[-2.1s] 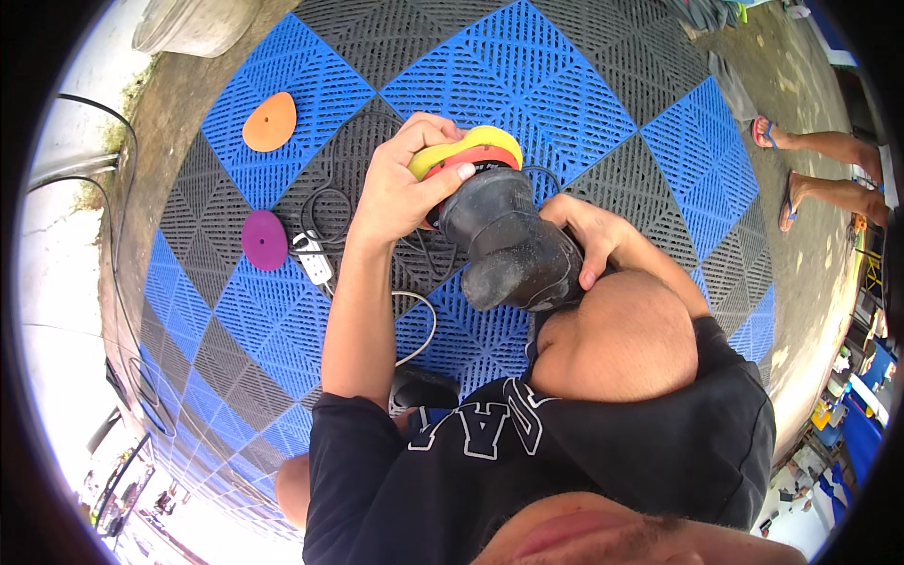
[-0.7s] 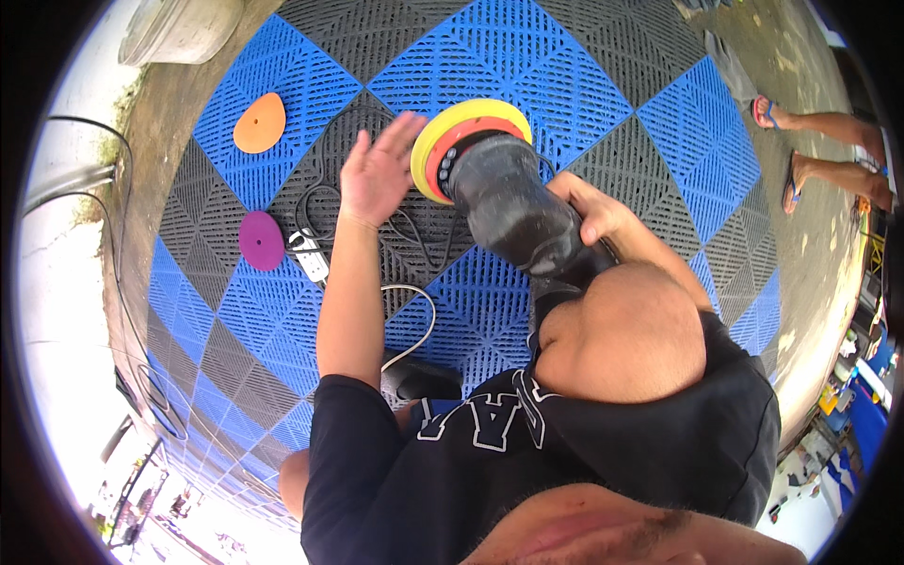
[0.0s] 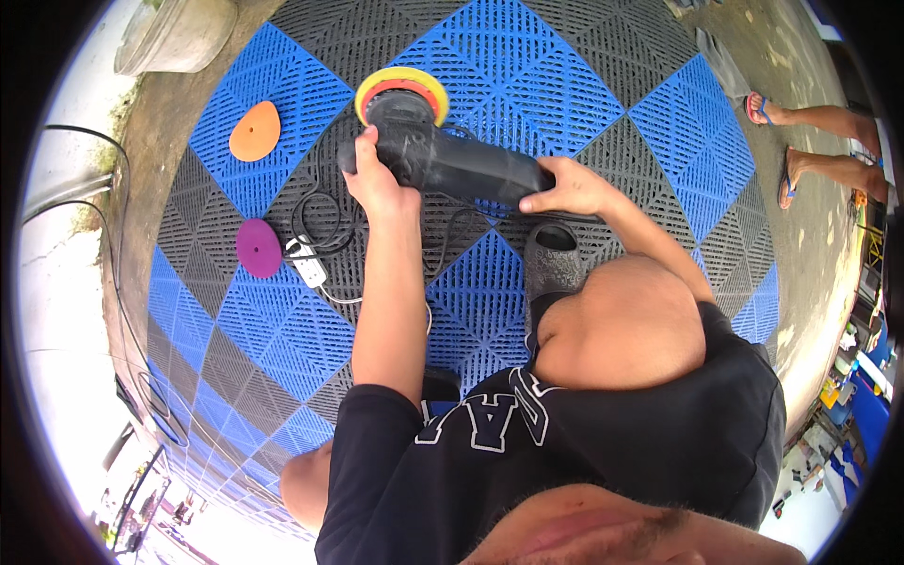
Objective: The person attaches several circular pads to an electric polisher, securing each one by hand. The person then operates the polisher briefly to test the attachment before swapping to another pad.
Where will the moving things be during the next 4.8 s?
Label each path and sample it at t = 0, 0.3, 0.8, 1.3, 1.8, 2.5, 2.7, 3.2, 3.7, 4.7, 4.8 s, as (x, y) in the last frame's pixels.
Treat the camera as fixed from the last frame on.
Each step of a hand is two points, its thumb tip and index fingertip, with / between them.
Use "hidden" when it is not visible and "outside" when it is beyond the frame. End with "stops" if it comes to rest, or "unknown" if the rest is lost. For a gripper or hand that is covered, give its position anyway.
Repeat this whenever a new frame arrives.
black electric polisher: (445, 164) (446, 153) (448, 151) (450, 150) (453, 158) (425, 132) (425, 107) (446, 162) (450, 150) (461, 163) (463, 159)
yellow foam pad: (403, 86) (409, 77) (410, 77) (420, 80) (420, 79) (394, 60) (405, 29) (400, 70) (404, 52) (420, 92) (425, 89)
left hand: (372, 126)/(368, 125) (392, 105)/(374, 110) (398, 104)/(381, 112) (399, 100)/(383, 109) (391, 114)/(384, 116) (313, 124)/(333, 99) (301, 132)/(316, 109) (378, 112)/(406, 84) (356, 116)/(377, 92) (352, 150)/(373, 126) (353, 143)/(373, 122)
right hand: (521, 211)/(522, 175) (522, 204)/(538, 182) (527, 199)/(538, 180) (530, 200)/(539, 182) (531, 210)/(537, 184) (512, 204)/(524, 186) (510, 199)/(522, 180) (544, 233)/(544, 196) (548, 223)/(551, 183) (545, 213)/(562, 208) (545, 209)/(559, 204)

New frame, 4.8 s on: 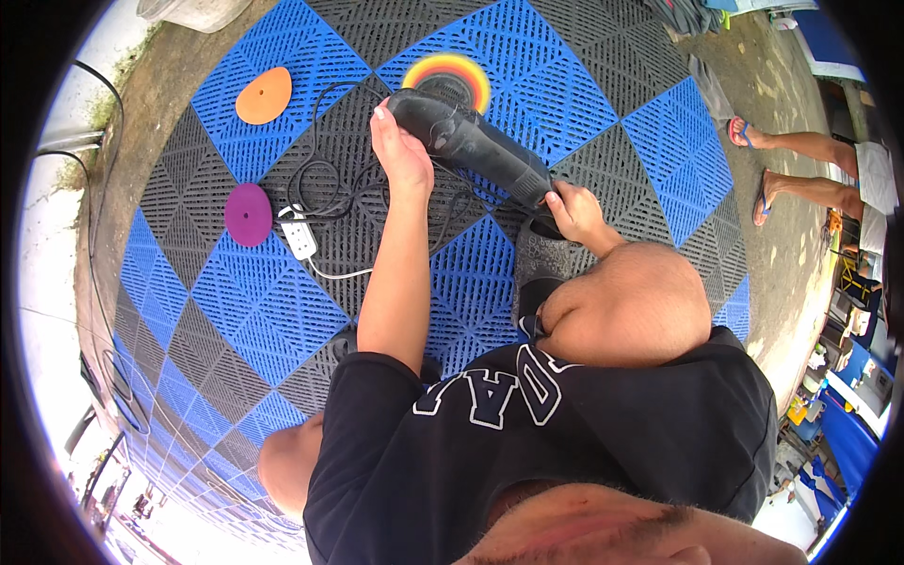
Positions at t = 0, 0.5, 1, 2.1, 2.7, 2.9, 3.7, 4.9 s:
right hand: (542, 197)/(553, 196) (530, 203)/(553, 181) (530, 204)/(556, 182) (530, 202)/(556, 180) (530, 201)/(556, 179) (529, 200)/(556, 178) (535, 198)/(560, 176) (547, 184)/(561, 172)

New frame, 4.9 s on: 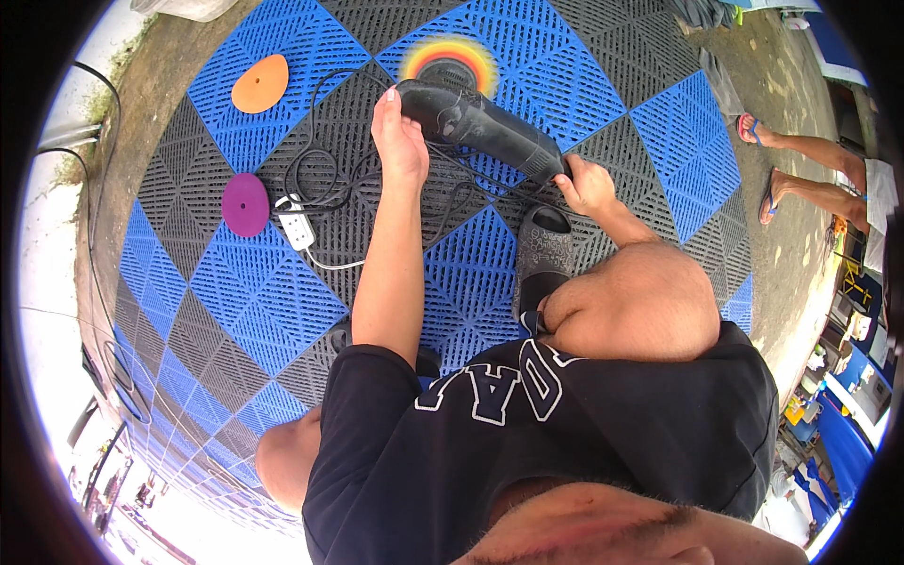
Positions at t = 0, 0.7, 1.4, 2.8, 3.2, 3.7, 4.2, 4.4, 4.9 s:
black electric polisher: (479, 123) (482, 123) (487, 148) (492, 186) (490, 197) (488, 227) (510, 172) (511, 176) (526, 186)
yellow foam pad: (449, 55) (446, 54) (448, 63) (465, 87) (458, 97) (432, 130) (216, 186) (248, 193) (239, 200)
left hand: (388, 92)/(401, 81) (394, 88)/(402, 80) (434, 90)/(404, 96) (415, 108)/(451, 105) (404, 104)/(434, 104) (389, 116)/(410, 127) (233, 194)/(208, 200) (273, 210)/(258, 211) (273, 102)/(261, 83)
right hand: (551, 176)/(566, 163) (540, 193)/(566, 163) (535, 187)/(522, 160) (531, 229)/(510, 197) (544, 248)/(511, 215) (552, 271)/(511, 228) (547, 218)/(517, 185) (546, 219)/(519, 188) (561, 229)/(534, 196)

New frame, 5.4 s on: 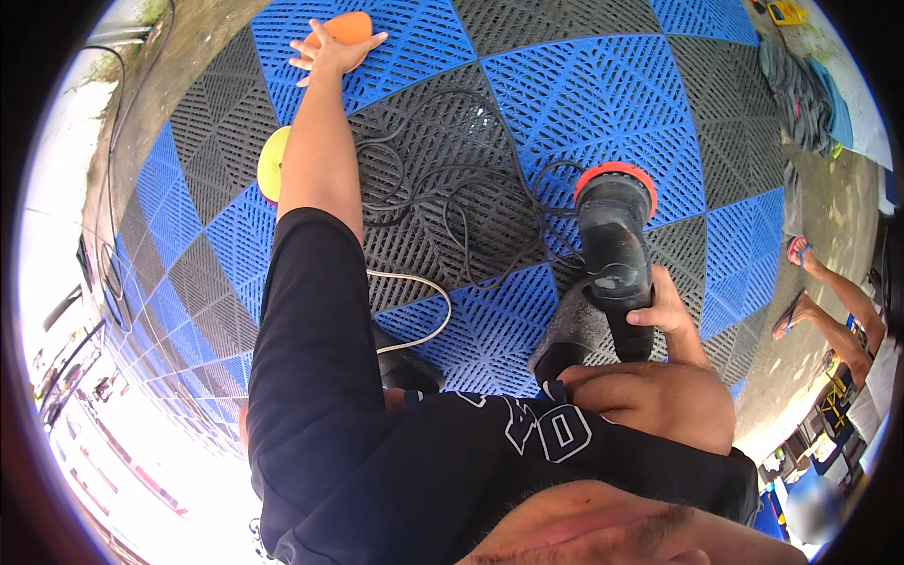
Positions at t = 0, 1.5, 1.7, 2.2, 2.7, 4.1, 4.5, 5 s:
black electric polisher: (617, 263) (635, 281) (629, 279) (623, 283) (623, 278) (617, 262) (611, 266) (609, 269)
orange foam pad: (340, 35) (632, 223) (667, 231) (673, 234) (687, 253) (627, 225) (590, 190) (592, 231)
left hand: (384, 36)/(310, 23) (536, 138)/(581, 136) (541, 137)/(585, 130) (531, 138)/(578, 130) (537, 151)/(587, 143) (534, 166)/(585, 156) (487, 154)/(521, 171) (556, 195)/(579, 171)
right hand: (630, 320)/(614, 275) (683, 335)/(620, 280) (676, 335)/(617, 287) (673, 341)/(614, 291) (675, 332)/(617, 279) (668, 322)/(599, 259) (664, 325)/(601, 257) (660, 323)/(596, 272)

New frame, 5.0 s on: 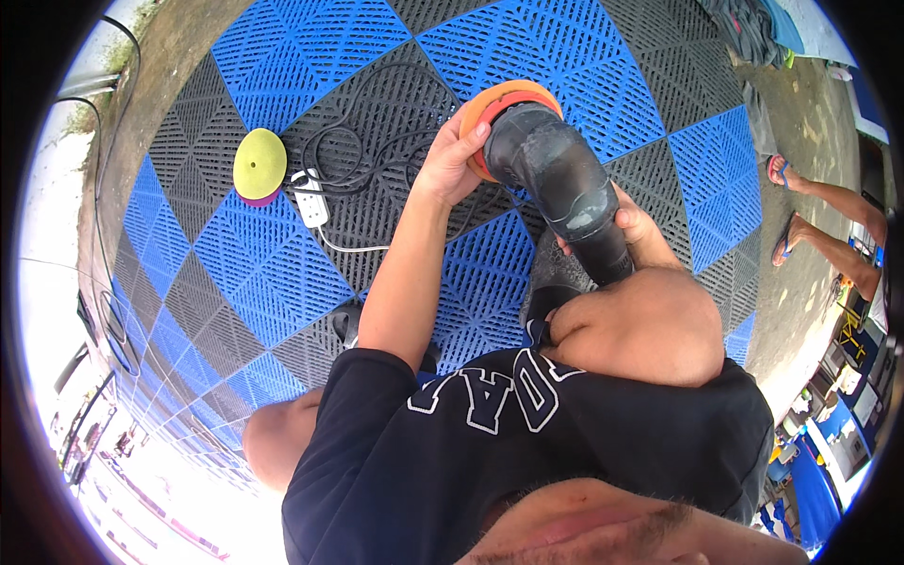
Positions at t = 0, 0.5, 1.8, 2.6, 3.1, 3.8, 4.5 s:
black electric polisher: (561, 181) (556, 185) (519, 217) (553, 161) (471, 185) (457, 140) (461, 161)
orange foam pad: (501, 109) (494, 116) (481, 139) (538, 85) (438, 103) (386, 78) (412, 85)
left hand: (487, 116)/(512, 100) (406, 114)/(454, 114) (469, 81)/(524, 113) (458, 113)/(479, 110) (401, 133)/(393, 136) (380, 111)/(363, 124) (400, 130)/(378, 143)
right hand: (625, 218)/(554, 193) (615, 215)/(550, 192) (578, 248)/(537, 230) (584, 167)/(553, 176) (499, 170)/(487, 186) (553, 185)/(558, 151) (546, 214)/(553, 179)

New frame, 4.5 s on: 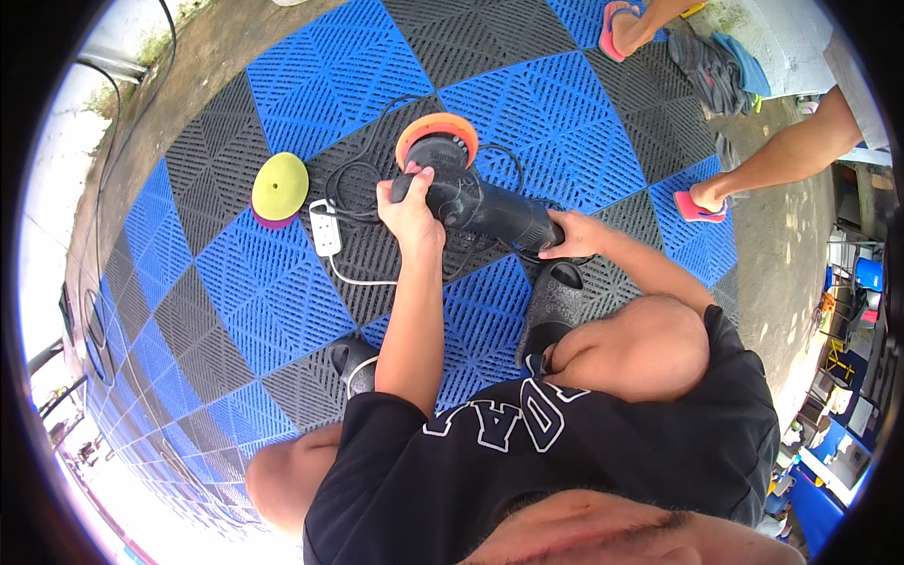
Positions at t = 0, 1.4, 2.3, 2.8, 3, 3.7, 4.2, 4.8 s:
black electric polisher: (473, 203) (515, 177) stops
orange foam pad: (436, 131) (504, 111) (504, 113) (504, 115) (506, 111) stops
left hand: (427, 168)/(405, 178) (482, 111)/(445, 114) (475, 112)/(436, 114) (476, 116)/(434, 119) (477, 116)/(435, 118) (484, 117)/(470, 116) stops
right hand: (544, 256)/(549, 227) (564, 231)/(571, 232) (548, 242)/(573, 225) (548, 249)/(574, 227) (549, 247)/(574, 226) (550, 246)/(576, 226) (557, 235)/(575, 225) (556, 234)/(575, 226)

